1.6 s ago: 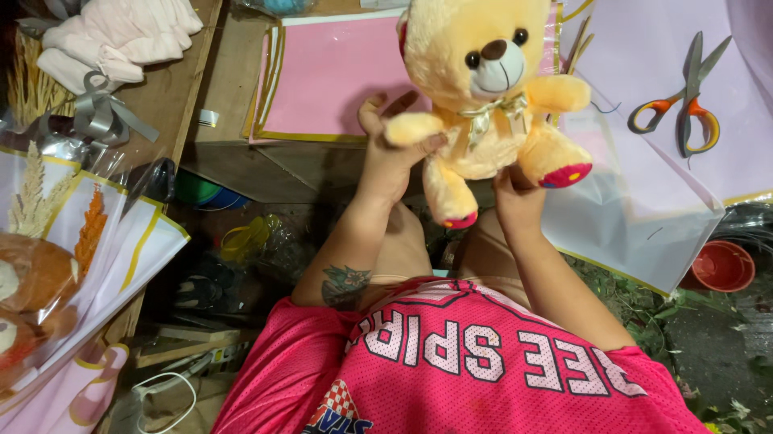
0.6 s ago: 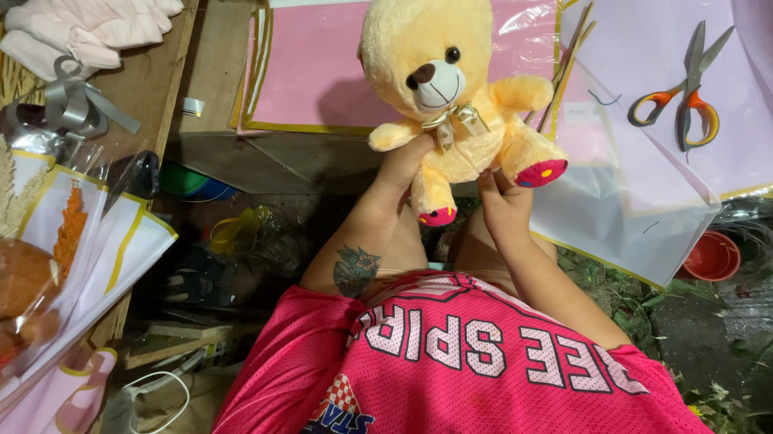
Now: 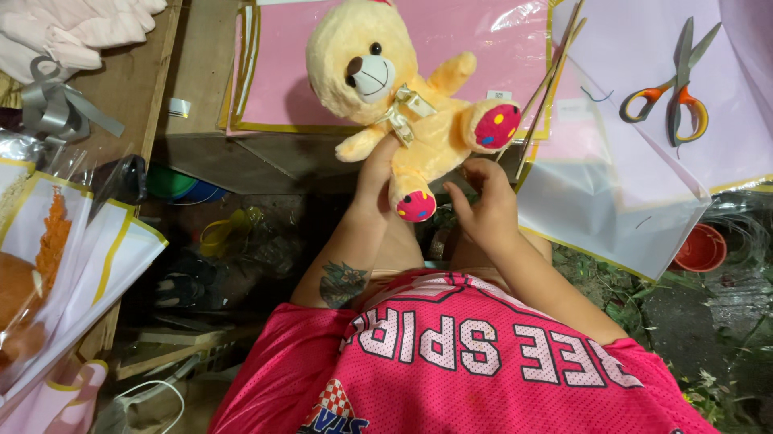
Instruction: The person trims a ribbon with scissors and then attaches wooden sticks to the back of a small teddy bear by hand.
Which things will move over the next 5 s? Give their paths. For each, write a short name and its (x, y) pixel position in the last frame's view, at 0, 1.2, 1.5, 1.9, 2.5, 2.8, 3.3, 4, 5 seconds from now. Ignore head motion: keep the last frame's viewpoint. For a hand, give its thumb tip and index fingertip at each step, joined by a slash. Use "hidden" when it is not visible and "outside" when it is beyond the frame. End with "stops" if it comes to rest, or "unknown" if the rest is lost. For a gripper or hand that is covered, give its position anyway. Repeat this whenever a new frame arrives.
yellow teddy bear: (408, 111) (483, 74) (504, 64) (477, 77) (466, 60) (444, 67) (446, 75) (461, 73) (468, 76)
bunch of thin wooden sticks: hidden (491, 139) (458, 136) (457, 148) (463, 143) (459, 148) (466, 144) (468, 148) (410, 147)
left hand: (414, 120)/(419, 106) (427, 52)/(410, 41) (436, 48)/(405, 47) (462, 67)/(428, 70) (464, 70)/(440, 39) (441, 76)/(424, 58) (445, 90)/(433, 65) (471, 94)/(446, 60) (454, 104)/(423, 62)
right hand: (446, 184)/(470, 164) (479, 63)/(485, 62) (474, 67)/(457, 76) (477, 109)/(457, 121) (485, 106)/(463, 125) (457, 135)/(454, 141) (466, 136)/(463, 146) (469, 142)/(460, 148) outside

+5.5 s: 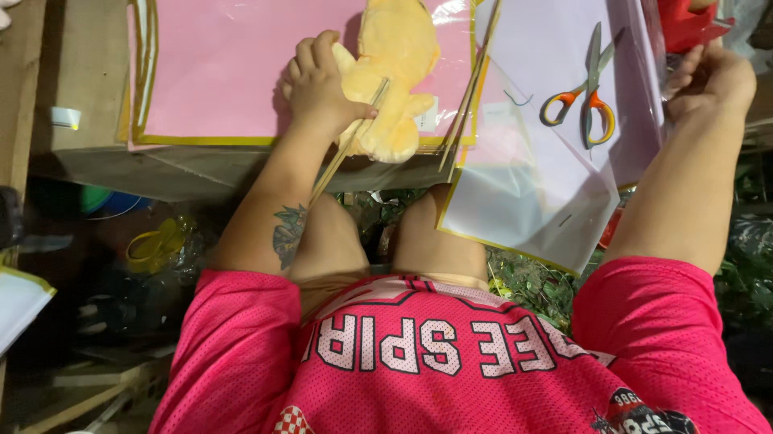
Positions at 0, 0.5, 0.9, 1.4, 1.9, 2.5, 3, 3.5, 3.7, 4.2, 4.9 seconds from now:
yellow teddy bear: (389, 78) (386, 83) (386, 76) (384, 73) (377, 74) stops
bunch of thin wooden sticks: (344, 151) (341, 155) (339, 156) (336, 159) (331, 164) (333, 174) (335, 159) (328, 173) (334, 173) stops
left hand: (375, 111)/(336, 35) (372, 111)/(339, 53) (368, 103)/(337, 46) (368, 99)/(357, 87) (364, 101)/(351, 87) (365, 104)/(349, 86) (363, 99)/(355, 61) (362, 93)/(359, 54) (364, 94)/(367, 59) (365, 104)/(352, 65) (362, 99)/(349, 63)
right hand: (709, 40)/(704, 43) (685, 46)/(698, 38) (695, 35)/(692, 44) (668, 54)/(666, 53) (559, 49)/(561, 7) (362, 57)/(381, 41) (372, 64)/(403, 57) (611, 18)/outside outside outside (685, 46)/(691, 47)

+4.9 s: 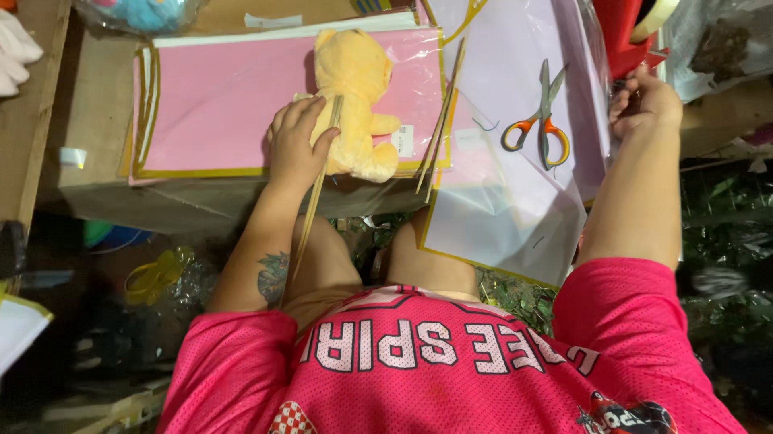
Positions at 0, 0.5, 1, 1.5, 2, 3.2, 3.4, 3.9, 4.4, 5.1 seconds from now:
bunch of thin wooden sticks: (315, 193) (317, 197) (319, 205) (318, 200) (318, 198) (318, 205) (319, 202) (326, 201) (345, 186) (333, 208)
left hand: (336, 129)/(324, 99) (340, 131)/(308, 88) (344, 131)/(304, 85) (342, 130)/(324, 100) (330, 125)/(319, 100) (350, 122)/(308, 94) (350, 122)/(309, 95) (350, 127)/(308, 97) (358, 130)/(332, 108) (356, 132)/(332, 98)
right hand: (627, 72)/(630, 73) (385, 85)/(380, 67) (326, 109)/(339, 92) (321, 115)/(358, 97) (386, 123)/(401, 93) (683, 37)/(686, 38) (661, 72)/(660, 71) (607, 14)/(596, 26) (343, 90)/(329, 67) (348, 98)/(352, 74)

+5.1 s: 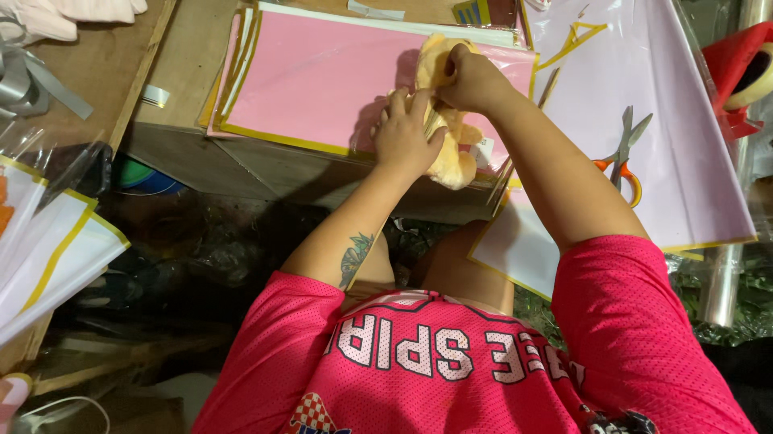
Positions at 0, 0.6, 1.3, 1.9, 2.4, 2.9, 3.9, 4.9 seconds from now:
bunch of thin wooden sticks: (399, 199) (392, 203) (383, 207) (388, 201) (388, 192) (386, 193) (392, 202) (390, 215)
left hand: (442, 130)/(429, 92) (444, 126)/(427, 88) (434, 128)/(451, 94) (440, 124)/(464, 91) (414, 134)/(409, 97) (408, 144)/(389, 102) (413, 148)/(400, 116) (436, 168)/(436, 127)
right hand: (441, 96)/(450, 74) (484, 102)/(494, 87) (758, 82)/outside (761, 115)/(760, 119) (729, 125)/(736, 133) (653, 91)/(661, 73) (415, 124)/(459, 107) outside

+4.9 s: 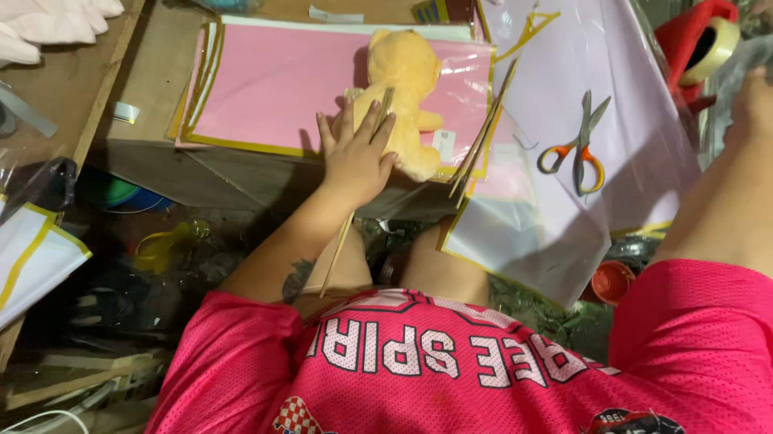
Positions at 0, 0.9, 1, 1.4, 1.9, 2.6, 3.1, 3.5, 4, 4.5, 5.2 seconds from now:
yellow teddy bear: (399, 102) (399, 104) (399, 104) (400, 105) (395, 109) (390, 111) (387, 110) (393, 111) (390, 109) (384, 110) (395, 105)
left hand: (395, 154)/(392, 115) (402, 159)/(399, 120) (403, 159)/(399, 120) (403, 158)/(399, 120) (405, 156)/(399, 115) (405, 153)/(399, 120) (406, 155)/(399, 126) (410, 156)/(394, 119) (410, 146)/(395, 98) (413, 152)/(395, 101) (417, 159)/(402, 110)
right hand: (766, 62)/(757, 80) (709, 123)/(708, 121) (701, 124)/(694, 124) (691, 113)/(685, 125) (699, 83)/(690, 80) (383, 74)/(390, 48) (385, 91)/(398, 68) (383, 86)/(413, 62) (433, 116)/(452, 79) (725, 66)/(738, 82) (699, 111)/(695, 113)

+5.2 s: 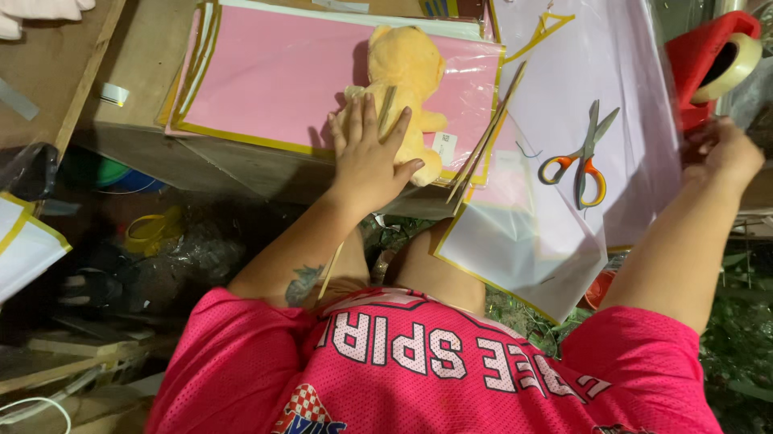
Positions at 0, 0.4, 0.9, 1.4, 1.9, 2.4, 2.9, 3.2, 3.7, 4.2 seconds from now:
left hand: (420, 159)/(408, 106) (398, 167)/(371, 124) (390, 166)/(375, 125) (391, 165)/(375, 122) (388, 165)/(376, 127) (389, 164)/(373, 127) (399, 159)/(387, 107) (411, 161)/(404, 120) (409, 170)/(403, 123) (408, 170)/(399, 124)
right hand: (714, 123)/(710, 126) (729, 122)/(711, 107) (638, 71)/(640, 67) (379, 97)/(388, 75) (379, 108)/(402, 90) (419, 127)/(433, 99) (753, 66)/(723, 64) (740, 84)/(729, 109) (720, 117)/(729, 126) (700, 117)/(707, 121)

